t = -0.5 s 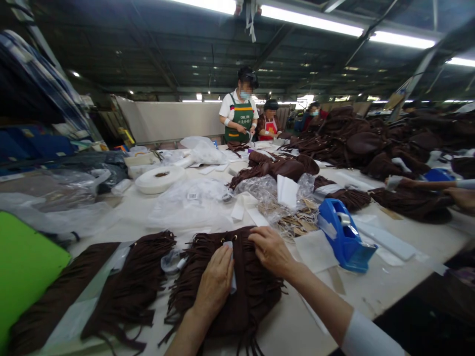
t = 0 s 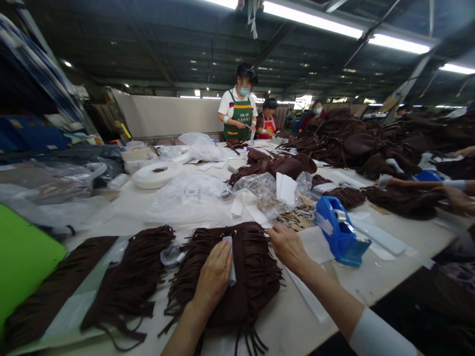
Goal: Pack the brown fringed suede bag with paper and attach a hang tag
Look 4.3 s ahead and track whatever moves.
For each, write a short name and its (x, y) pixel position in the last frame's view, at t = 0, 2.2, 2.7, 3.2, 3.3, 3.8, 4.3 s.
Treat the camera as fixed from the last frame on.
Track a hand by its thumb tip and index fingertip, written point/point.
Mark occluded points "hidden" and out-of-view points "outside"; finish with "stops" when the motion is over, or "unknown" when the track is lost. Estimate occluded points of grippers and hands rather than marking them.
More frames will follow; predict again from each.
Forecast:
left hand: (230, 257)/(232, 245) (228, 256)/(231, 244) (229, 256)/(232, 244) (229, 256)/(231, 245) (229, 256)/(232, 245) (227, 256)/(231, 245) (219, 257)/(226, 252)

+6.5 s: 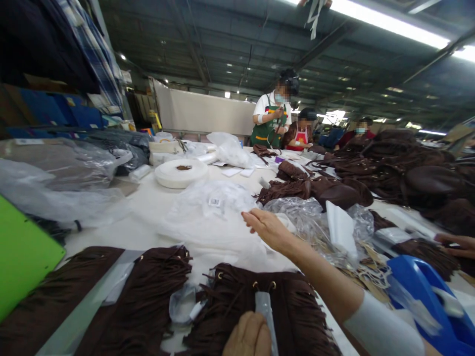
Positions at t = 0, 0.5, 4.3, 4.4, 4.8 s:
brown fringed suede bag: (262, 321) (262, 320) outside outside outside
translucent white paper strip: (219, 240) (258, 250) outside (258, 355) (262, 343)
right hand: (242, 225)/(245, 230) (256, 230)/(258, 231) unknown

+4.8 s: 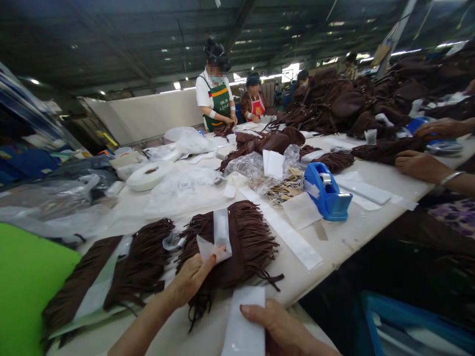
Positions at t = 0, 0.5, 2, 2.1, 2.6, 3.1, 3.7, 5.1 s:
translucent white paper strip: (220, 237) (220, 250) (224, 247) (223, 244) (224, 245) (224, 242) (226, 244) (232, 273)
folded white paper sheet: (245, 321) (237, 293) hidden hidden hidden hidden hidden hidden
left hand: (214, 254)/(225, 248) (211, 278)/(230, 256) (220, 281)/(233, 259) (222, 281)/(233, 259) (221, 280)/(234, 261) (233, 280)/(237, 268) (235, 279)/(237, 273) (231, 281)/(237, 274)
right hand: (241, 311)/(238, 320) (245, 276)/(246, 280) (251, 294)/(243, 286) (247, 288)/(231, 280) (243, 282)/(236, 284) (248, 280)/(238, 283) (265, 309)/(251, 301) (252, 350)/(248, 351)

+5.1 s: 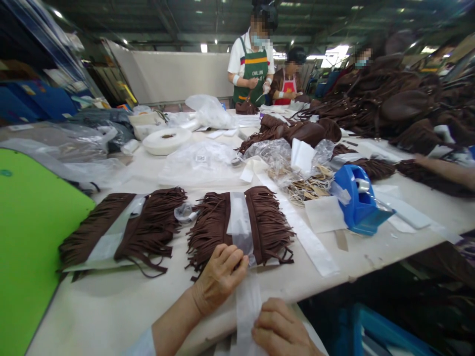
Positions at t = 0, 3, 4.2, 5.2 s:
brown fringed suede bag: (240, 229) hidden (225, 226) (226, 232)
translucent white paper strip: (244, 259) hidden (233, 220) (231, 222)
right hand: (260, 342)/(253, 339) (349, 247)/(353, 255) (239, 204)/(239, 205) (250, 246)/(237, 236)

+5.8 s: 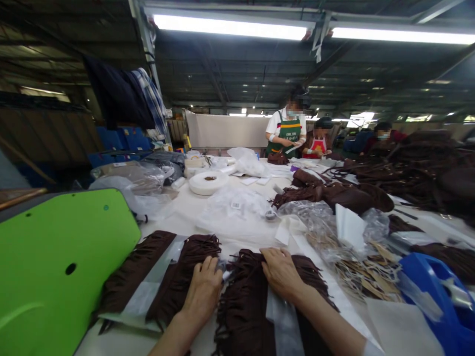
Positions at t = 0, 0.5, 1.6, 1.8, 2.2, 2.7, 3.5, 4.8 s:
brown fringed suede bag: (271, 307) (273, 271) (295, 259) stops
translucent white paper strip: (282, 316) (277, 261) (300, 272) stops
brown hang tag with string: hidden hidden hidden hidden (375, 275) (402, 249) (367, 222) (357, 250)
left hand: (217, 279)/(221, 276) (219, 244)/(221, 245) (224, 227)/(231, 233) (230, 230)/(235, 231) (258, 244)/(265, 245) (288, 249)/(293, 250) (347, 249)/(344, 256) (307, 275)/(305, 272)
right hand: (266, 263)/(259, 253) (260, 270)/(248, 249) unknown

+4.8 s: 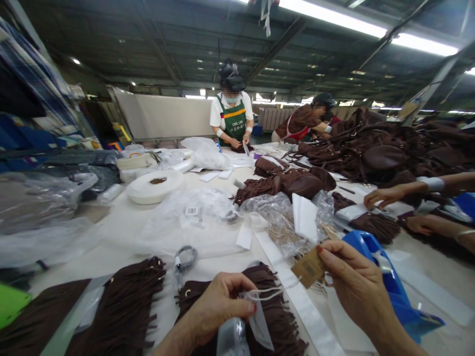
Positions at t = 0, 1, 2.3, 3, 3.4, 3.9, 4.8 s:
brown hang tag with string: (310, 267) (282, 349) (284, 302) (243, 288) (268, 305) (252, 289) (215, 322)
left hand: (259, 314)/(260, 302) (253, 345)/(245, 327) (230, 268)/(221, 275) (242, 268)/(235, 273) (256, 273)/(247, 281) (251, 269)/(240, 277) (201, 278)/(208, 290)
right hand: (324, 252)/(320, 253) (281, 313)/(284, 322) (295, 312)/(299, 310) (267, 322)/(267, 299) (247, 331)/(266, 294) (245, 318)/(246, 329) (200, 285)/(196, 260)

